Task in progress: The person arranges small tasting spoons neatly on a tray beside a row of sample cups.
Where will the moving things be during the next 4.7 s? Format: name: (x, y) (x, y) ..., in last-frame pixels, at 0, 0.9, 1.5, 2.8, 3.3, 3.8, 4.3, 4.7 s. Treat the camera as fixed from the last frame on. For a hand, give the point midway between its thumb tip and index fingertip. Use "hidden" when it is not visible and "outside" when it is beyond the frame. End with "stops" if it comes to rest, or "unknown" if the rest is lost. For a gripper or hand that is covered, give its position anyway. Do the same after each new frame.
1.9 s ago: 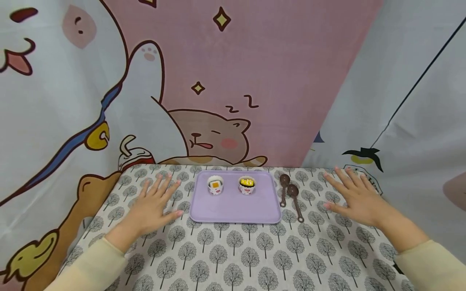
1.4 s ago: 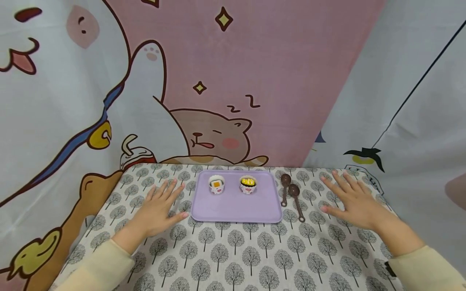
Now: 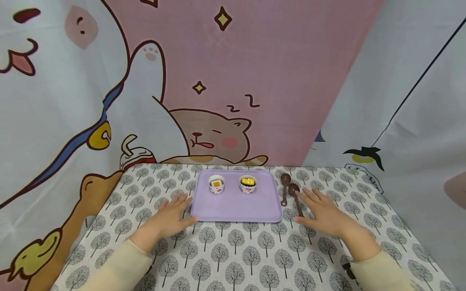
right hand: (301, 205) (288, 207) (282, 210) (278, 210) unknown

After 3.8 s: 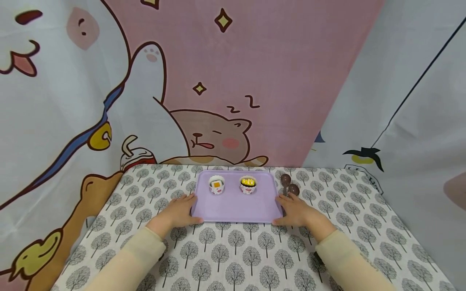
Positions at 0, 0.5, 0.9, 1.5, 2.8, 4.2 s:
brown plastic tasting spoon: (294, 192) (294, 192) (294, 192) (294, 192) (295, 203) (296, 203)

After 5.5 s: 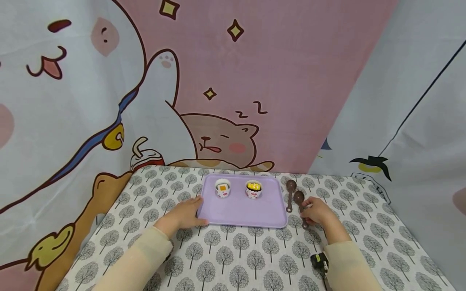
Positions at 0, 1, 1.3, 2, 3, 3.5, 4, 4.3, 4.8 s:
brown plastic tasting spoon: (301, 208) (299, 200) (297, 196) (288, 190) (269, 188) (257, 190) (251, 191) (247, 191) (242, 193)
right hand: (309, 212) (305, 205) (303, 202) (294, 197) (275, 195) (263, 195) (256, 196) (252, 196) (248, 198)

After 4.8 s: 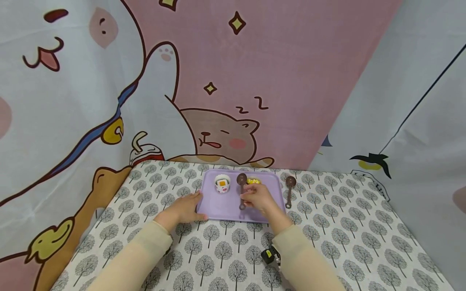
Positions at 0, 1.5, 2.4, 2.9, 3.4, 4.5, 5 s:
brown plastic tasting spoon: (242, 189) (237, 197) stops

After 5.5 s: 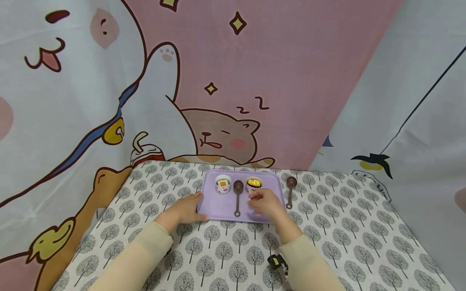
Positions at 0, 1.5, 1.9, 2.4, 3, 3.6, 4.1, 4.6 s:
right hand: (254, 201) (281, 193) (290, 189) (294, 186) (297, 187) (297, 192) stops

